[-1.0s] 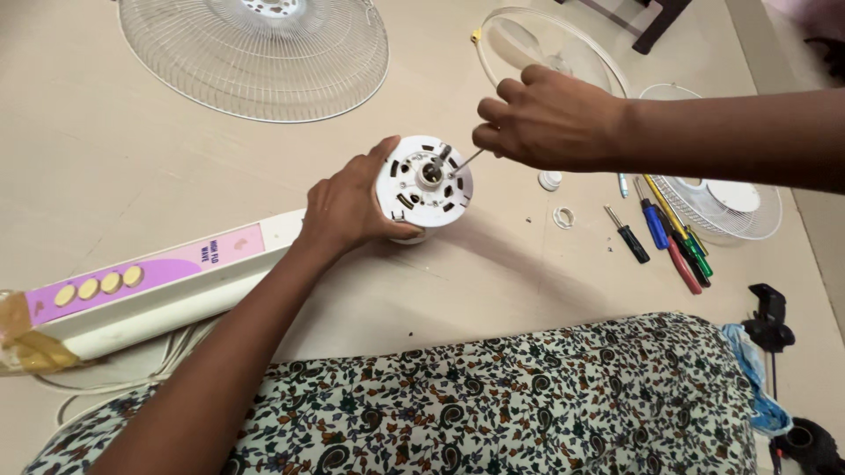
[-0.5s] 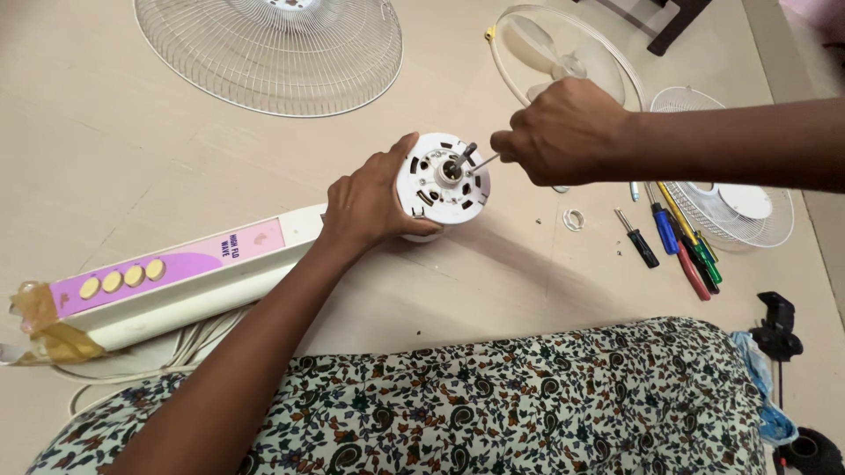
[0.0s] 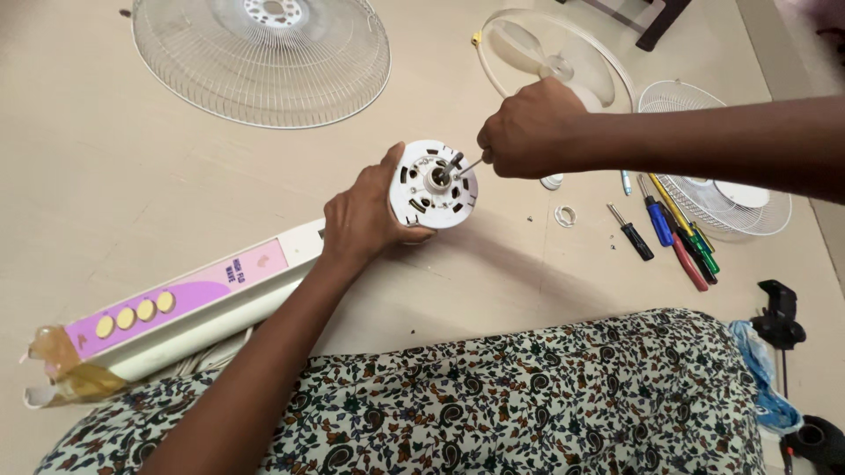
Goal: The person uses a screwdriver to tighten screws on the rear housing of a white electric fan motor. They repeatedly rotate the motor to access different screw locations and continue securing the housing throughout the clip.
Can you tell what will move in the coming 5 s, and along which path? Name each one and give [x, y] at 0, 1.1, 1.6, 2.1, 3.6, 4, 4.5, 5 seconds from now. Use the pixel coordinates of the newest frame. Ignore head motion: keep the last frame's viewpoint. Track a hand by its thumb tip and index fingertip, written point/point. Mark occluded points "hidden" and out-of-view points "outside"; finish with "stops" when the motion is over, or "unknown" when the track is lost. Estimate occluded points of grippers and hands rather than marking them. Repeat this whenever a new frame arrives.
white fan motor with stand column: [433, 185] [437, 193] [437, 192] [436, 192] [433, 191] [433, 195] [435, 200] [438, 210]
green-handled screwdriver: [482, 160] [548, 193] [535, 190] [537, 189] [509, 142] [511, 240] [532, 232] [532, 232]
left hand: [424, 239]/[395, 142] [431, 245]/[397, 148] [430, 243]/[398, 152] [429, 242]/[397, 153] [427, 240]/[391, 156] [430, 244]/[397, 156] [437, 253]/[398, 163] [422, 248]/[385, 176]
right hand: [495, 155]/[505, 155] [525, 212]/[521, 196] [515, 207]/[513, 201] [513, 204]/[519, 196] [517, 151]/[523, 165] [499, 255]/[506, 246] [527, 223]/[527, 224] [491, 172]/[478, 172]

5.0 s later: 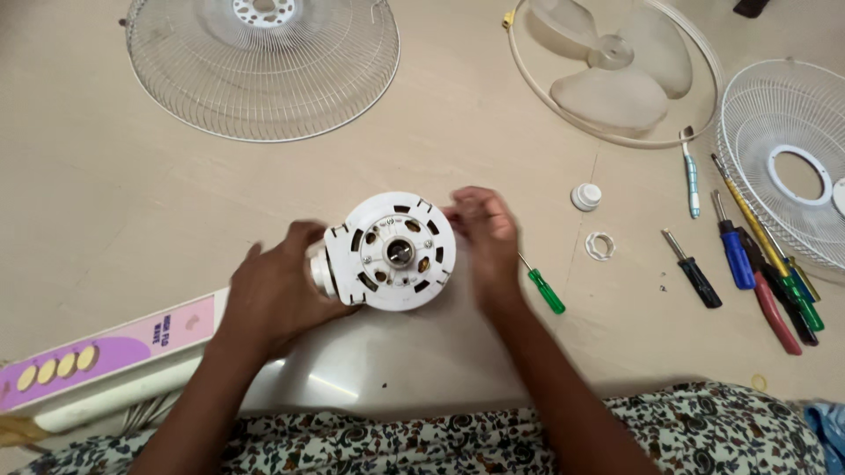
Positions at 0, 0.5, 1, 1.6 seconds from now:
white fan motor with stand column: [396, 252] [400, 234] stops
right hand: [471, 200]/[458, 198] [453, 187]/[444, 180] [424, 262]/[425, 249] [411, 263]/[419, 246]

